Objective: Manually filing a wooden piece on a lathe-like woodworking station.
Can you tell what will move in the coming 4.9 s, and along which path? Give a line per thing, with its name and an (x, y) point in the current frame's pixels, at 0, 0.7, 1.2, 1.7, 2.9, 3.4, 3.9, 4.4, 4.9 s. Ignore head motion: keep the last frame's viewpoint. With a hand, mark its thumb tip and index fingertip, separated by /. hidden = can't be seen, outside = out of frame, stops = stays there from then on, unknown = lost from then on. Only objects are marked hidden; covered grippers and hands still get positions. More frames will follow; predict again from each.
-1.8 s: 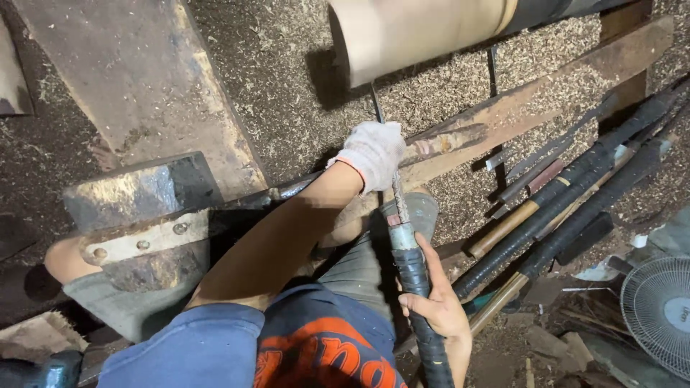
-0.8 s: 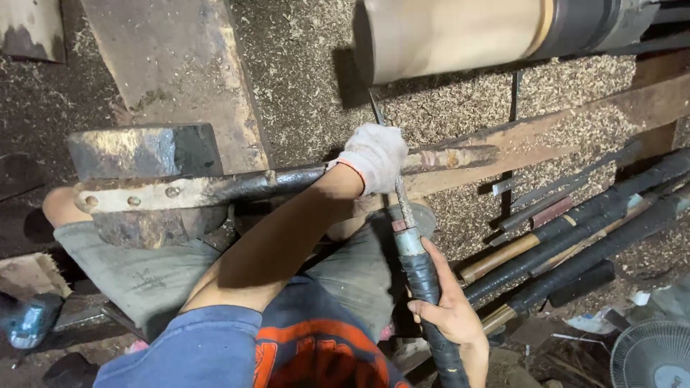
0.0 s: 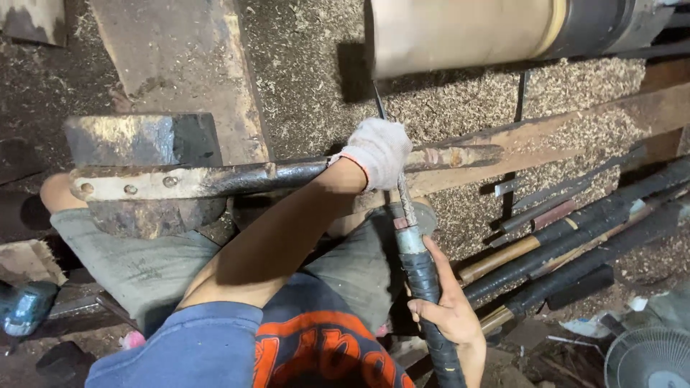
long turning chisel with black-taped wooden handle and pointed blade: (418, 272) (399, 279) (401, 282) (414, 275) (413, 272) (400, 275) (394, 278) (405, 277) (419, 269)
right hand: (410, 309)/(425, 240) (383, 314)/(412, 247) (385, 315)/(413, 248) (403, 312)/(422, 243) (401, 309)/(421, 240) (387, 310)/(414, 245) (377, 309)/(409, 246) (391, 313)/(412, 247) (411, 305)/(423, 237)

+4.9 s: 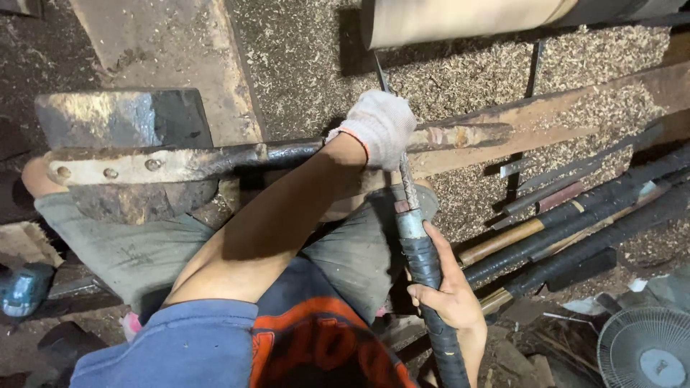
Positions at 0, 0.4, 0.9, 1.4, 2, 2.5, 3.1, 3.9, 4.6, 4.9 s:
long turning chisel with black-taped wooden handle and pointed blade: (420, 259) (426, 258) (410, 265) (394, 272) (403, 268) (424, 258) (429, 256) (399, 263) (425, 264) (426, 264)
left hand: (387, 161)/(386, 141) (390, 157)/(390, 140) (381, 162)/(384, 145) (381, 162)/(387, 145) (385, 165)/(387, 147) (392, 159)/(390, 143) (391, 159)/(389, 142) (387, 161)/(389, 142) (401, 149)/(400, 136) (405, 138)/(402, 130)
right hand: (412, 295)/(425, 226) (420, 297)/(432, 226) (400, 304)/(418, 233) (379, 307)/(407, 239) (387, 305)/(411, 239) (415, 296)/(427, 228) (422, 294)/(432, 226) (382, 298)/(409, 235) (416, 302)/(431, 231) (415, 304)/(430, 235)

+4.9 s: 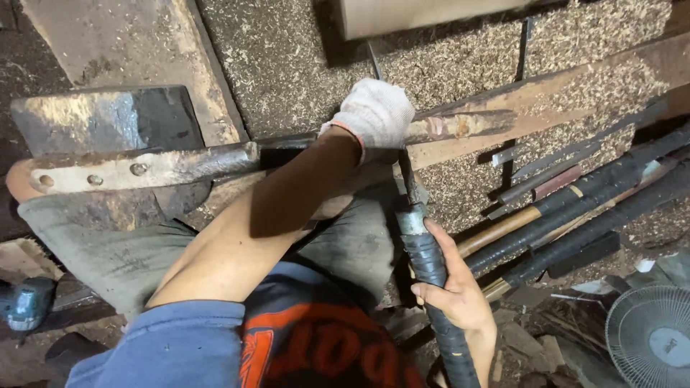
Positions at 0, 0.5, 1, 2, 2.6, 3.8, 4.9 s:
long turning chisel with black-taped wooden handle and pointed blade: (424, 254) (407, 259) (403, 256) (423, 250) (400, 257) (453, 266) (468, 252)
left hand: (395, 130)/(392, 122) (387, 145)/(390, 128) (393, 143)/(396, 123) (400, 130)/(396, 120) (408, 127)/(406, 115) (430, 129)/(474, 114) (443, 100)/(440, 87)
right hand: (414, 294)/(425, 225) (391, 294)/(414, 229) (384, 292)/(412, 226) (411, 290)/(428, 222) (379, 290)/(410, 227) (438, 295)/(467, 225) (453, 277)/(463, 217)

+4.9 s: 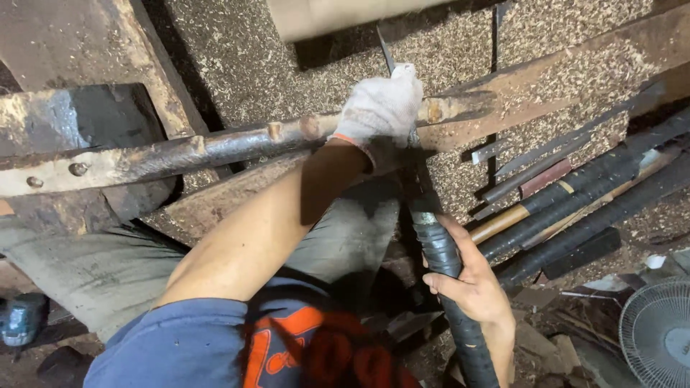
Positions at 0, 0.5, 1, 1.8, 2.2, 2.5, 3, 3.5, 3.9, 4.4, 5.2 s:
long turning chisel with black-taped wooden handle and pointed blade: (442, 257) (384, 249) (364, 250) (437, 224) (415, 227) (387, 230) (372, 244) (391, 230) (381, 224) (380, 232) hidden
left hand: (408, 100)/(405, 87) (406, 104)/(407, 91) (401, 97)/(401, 89) (415, 100)/(410, 80) (418, 112)/(418, 93) (422, 98)/(423, 83) (424, 98)/(422, 90) (432, 84)/(422, 80) (427, 92)/(427, 80) (427, 95)/(428, 79) outside
right hand: (427, 284)/(436, 220) (388, 282)/(409, 225) (363, 276)/(385, 231) (445, 276)/(451, 211) (421, 280)/(438, 217) (402, 282)/(426, 221) (389, 287)/(416, 226) (434, 289)/(446, 220) (423, 285)/(438, 218) (394, 280)/(422, 217) (650, 336)/outside

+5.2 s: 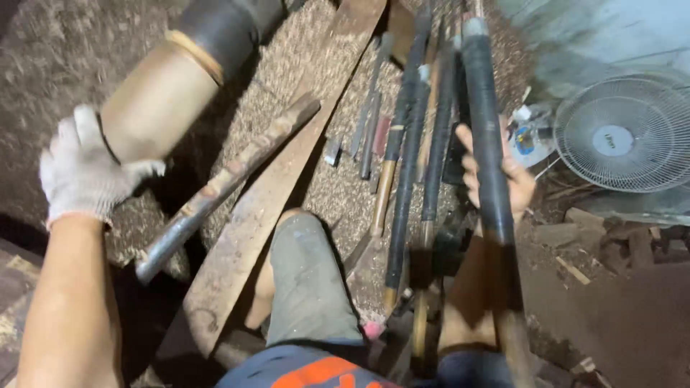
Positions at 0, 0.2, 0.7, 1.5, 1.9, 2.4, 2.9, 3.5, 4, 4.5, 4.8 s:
long turning chisel with black-taped wooden handle and pointed blade: (491, 162) (450, 135) (439, 171) stops
long turning chisel with fully black-wrapped handle and rod blade: (410, 156) (410, 156) (410, 156) (416, 155) (429, 145) (457, 141) (571, 328) (441, 242) (402, 365) (259, 365) (205, 334)
metal tool rest bar with three holes: (162, 248) (162, 248) (195, 209) (82, 271) (91, 269) (105, 277) (138, 235) (138, 235) (104, 255) (103, 283) (202, 197)
left hand: (164, 158)/(81, 108) (155, 174)/(82, 122) (193, 243)/(188, 187) (53, 311)/(81, 268) (70, 305)/(77, 260) (98, 307)/(81, 255) (170, 128)/(125, 105) (166, 212)/(117, 186) (181, 230)/(153, 210) (175, 236)/(163, 223) (186, 227)/(206, 194)
right hand: (508, 163)/(496, 114) (448, 143)/(443, 119) (397, 211)/(421, 191) (407, 200)/(403, 201) (416, 179)/(424, 167) (466, 161)/(453, 160) outside/(497, 345) (452, 315)/(423, 256) (427, 323)/(405, 274) (328, 353)/(314, 307) (313, 344)/(307, 300)

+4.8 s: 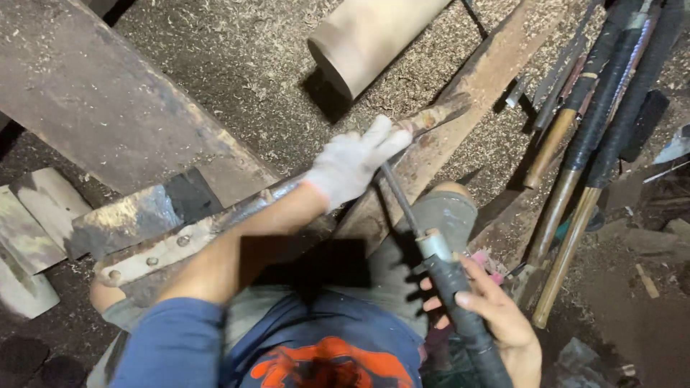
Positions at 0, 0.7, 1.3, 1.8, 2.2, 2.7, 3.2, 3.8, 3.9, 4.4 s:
long turning chisel with fully black-wrapped handle and rod blade: (448, 282) (431, 287) (430, 288) (428, 293) (426, 289) (437, 288) (425, 290) stops
left hand: (370, 154)/(402, 128) (395, 148)/(392, 142) (393, 149)/(388, 156) (396, 150)/(393, 163) (393, 141)/(388, 160) (389, 158)/(386, 156) (397, 152)/(391, 148) (380, 165)/(384, 149) stops
right hand: (460, 297)/(447, 253) (418, 328)/(438, 252) (418, 325)/(434, 255) (414, 328)/(432, 259) (414, 327)/(430, 257) (422, 325)/(435, 254) (413, 329)/(432, 259) (405, 326)/(424, 258) stops

